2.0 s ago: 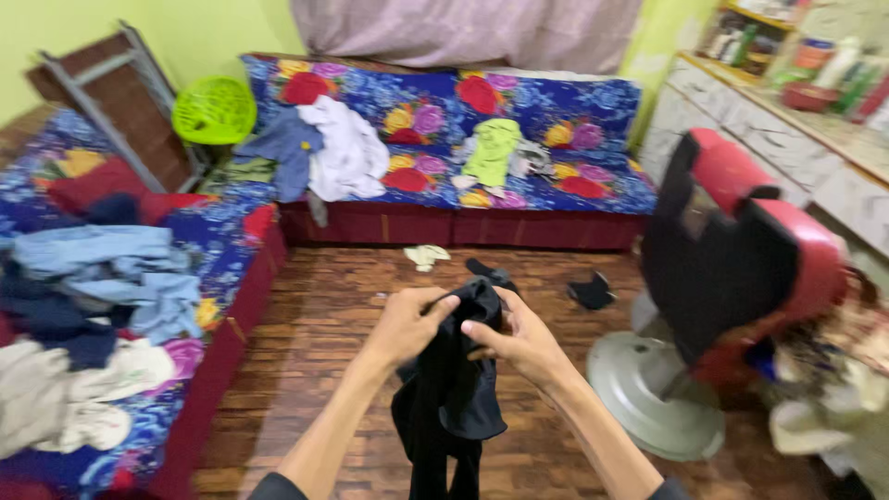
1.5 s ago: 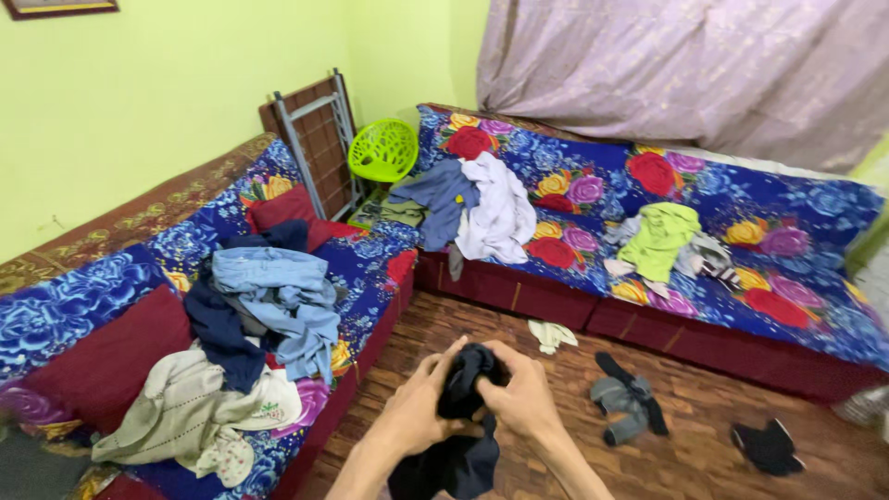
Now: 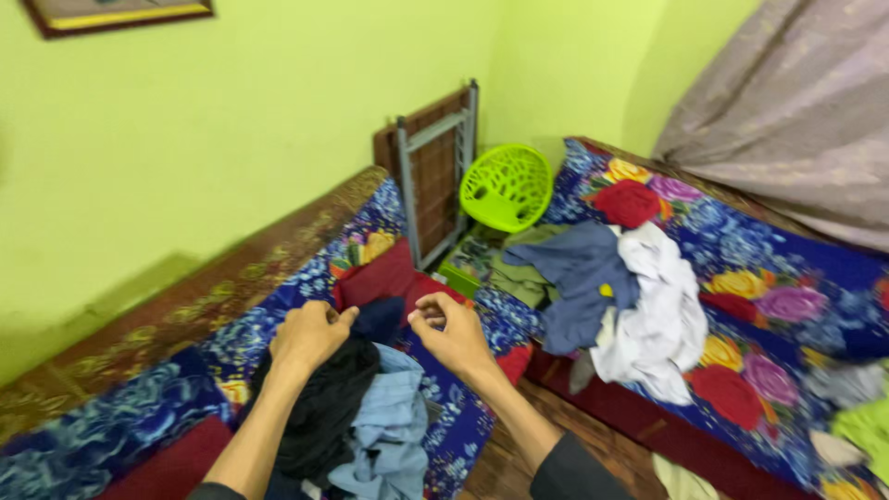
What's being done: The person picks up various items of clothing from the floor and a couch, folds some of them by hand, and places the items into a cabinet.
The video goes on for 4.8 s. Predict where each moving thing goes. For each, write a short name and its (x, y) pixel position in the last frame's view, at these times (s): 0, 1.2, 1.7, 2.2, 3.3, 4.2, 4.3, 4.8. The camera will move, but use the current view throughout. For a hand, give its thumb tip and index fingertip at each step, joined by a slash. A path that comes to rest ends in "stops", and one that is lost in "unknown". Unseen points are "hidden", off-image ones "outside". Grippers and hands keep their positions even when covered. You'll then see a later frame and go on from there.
small pale yellow garment: (683, 481) (683, 481) (683, 481) (683, 481) (786, 459) outside outside outside
left hand: (357, 318)/(337, 326) outside (730, 445)/(708, 446) (680, 451)/(668, 450) (767, 420)/(758, 420) outside outside outside
right hand: (411, 322)/(421, 306) outside outside (711, 487)/(704, 487) outside outside outside outside

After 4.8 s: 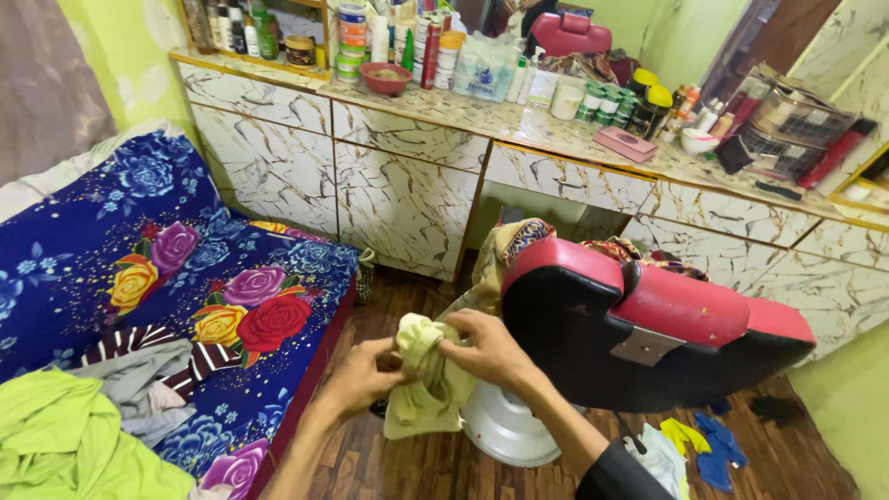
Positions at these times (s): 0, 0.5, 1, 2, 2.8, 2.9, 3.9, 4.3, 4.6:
small pale yellow garment: (424, 378) (473, 244) (570, 212) (546, 251) stops
grey and black garment: outside outside outside outside outside outside (370, 411) (444, 362) (441, 298)
left hand: (422, 387)/(423, 352) (474, 212)/(472, 215) (561, 213)/(563, 195) (393, 296)/(392, 300) outside outside (352, 438)/(354, 380) (456, 350)/(440, 277) (444, 250)/(437, 228)
right hand: (440, 344)/(441, 325) (482, 225)/(488, 209) (585, 216)/(585, 210) (430, 293)/(442, 295) outside outside (391, 407)/(377, 379) (456, 297)/(459, 296) (463, 253)/(480, 224)

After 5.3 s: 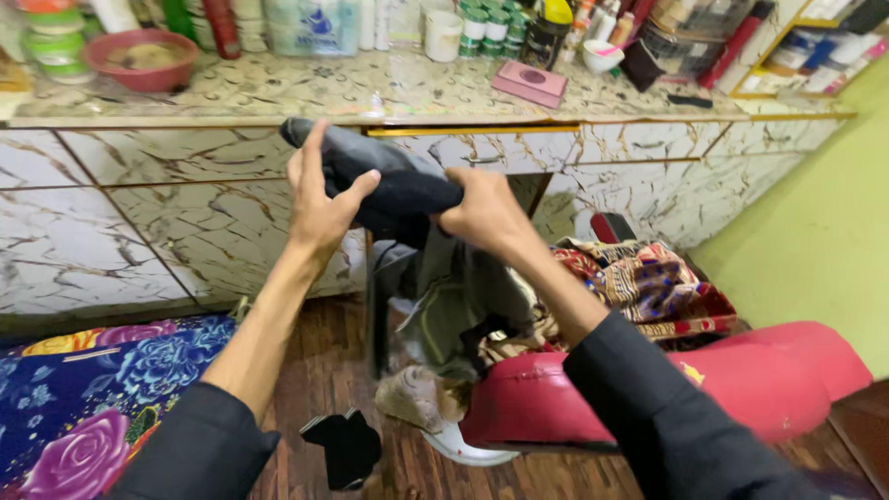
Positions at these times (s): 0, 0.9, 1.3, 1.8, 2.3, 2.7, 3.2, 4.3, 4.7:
grey and black garment: (424, 257) (559, 305) stops
black shorts with white trim: (344, 446) (344, 446) (344, 446) (360, 480) (326, 406) (330, 366) (501, 288) hidden hidden
left hand: (373, 183)/(293, 116) (422, 262)/(420, 269) (316, 395)/(311, 397) (332, 479)/(335, 448) (303, 409)/(299, 382) (312, 344)/(327, 319) (482, 259)/(495, 241) outside outside
right hand: (439, 213)/(442, 185) (448, 256)/(459, 256) (347, 428)/(358, 431) outside/(401, 469) (326, 411)/(336, 399) (329, 361)/(353, 342) (527, 274)/(561, 249) outside outside

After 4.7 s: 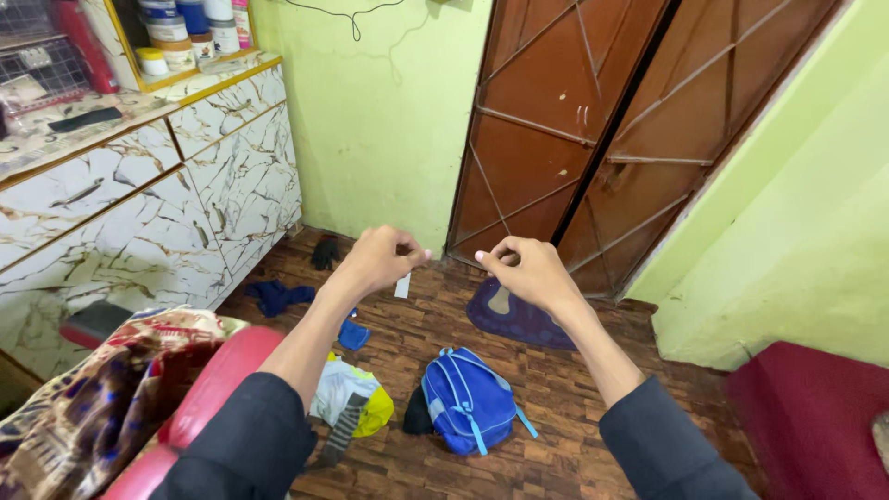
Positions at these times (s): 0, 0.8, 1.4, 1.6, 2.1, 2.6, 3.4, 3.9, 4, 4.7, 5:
white and yellow shirt bunched with blue pants: (347, 382) (347, 382) (347, 382) (347, 382) (347, 382) (347, 382) (281, 325) (241, 245) (228, 228) (29, 252) outside
left hand: (430, 252)/(419, 255) (342, 226)/(339, 236) (278, 212)/(279, 222) (278, 227)/(283, 238) (262, 282)/(265, 292) (295, 332)/(282, 346) (292, 303)/(268, 323) (250, 214)/(224, 224) (236, 194)/(217, 197) outside outside
right hand: (479, 259)/(493, 265) (406, 215)/(411, 220) (334, 196)/(338, 201) (315, 199)/(320, 203) (300, 252)/(305, 253) (302, 316)/(296, 313) (278, 308)/(273, 317) (234, 185)/(218, 199) (220, 153)/(194, 164) (24, 99)/(15, 120) outside

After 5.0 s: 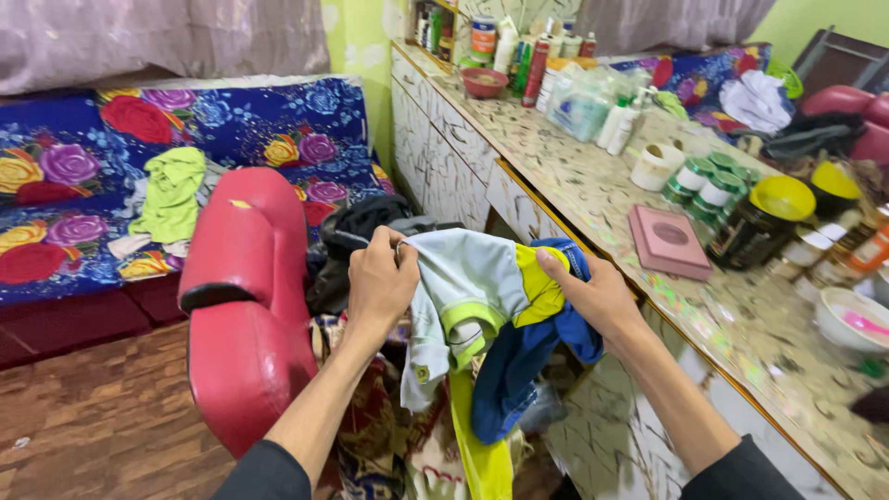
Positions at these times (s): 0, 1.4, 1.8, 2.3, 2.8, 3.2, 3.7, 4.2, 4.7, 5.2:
white and yellow shirt bunched with blue pants: (489, 322) (409, 292) stops
small navy blue pants: outside outside outside outside outside outside outside outside (525, 348) (421, 265)
left hand: (406, 243)/(403, 241) (486, 332)/(477, 333) outside outside outside outside outside (635, 431)/(631, 433) (511, 307)/(502, 292) (374, 190)/(362, 145)
right hand: (543, 256)/(538, 270) (537, 371)/(543, 390) outside outside outside outside outside (660, 487)/(657, 433) (575, 324)/(541, 276) (443, 244)/(435, 239)

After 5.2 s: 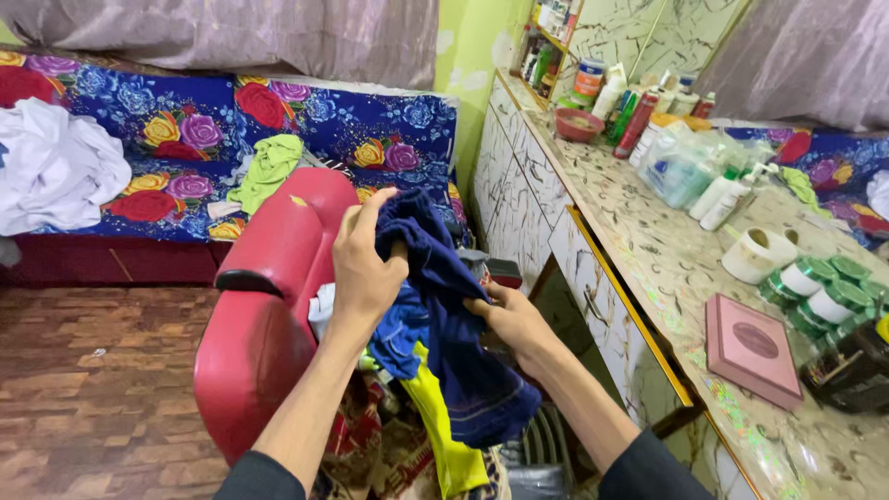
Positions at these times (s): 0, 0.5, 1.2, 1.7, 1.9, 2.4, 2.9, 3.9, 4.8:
small navy blue pants: (447, 319) (383, 307) (386, 286) (386, 286) hidden hidden hidden hidden hidden
left hand: (397, 244)/(393, 197) (375, 274)/(369, 264) outside outside outside outside outside outside outside
right hand: (470, 307)/(467, 297) (446, 286)/(459, 278) outside outside outside outside outside outside outside

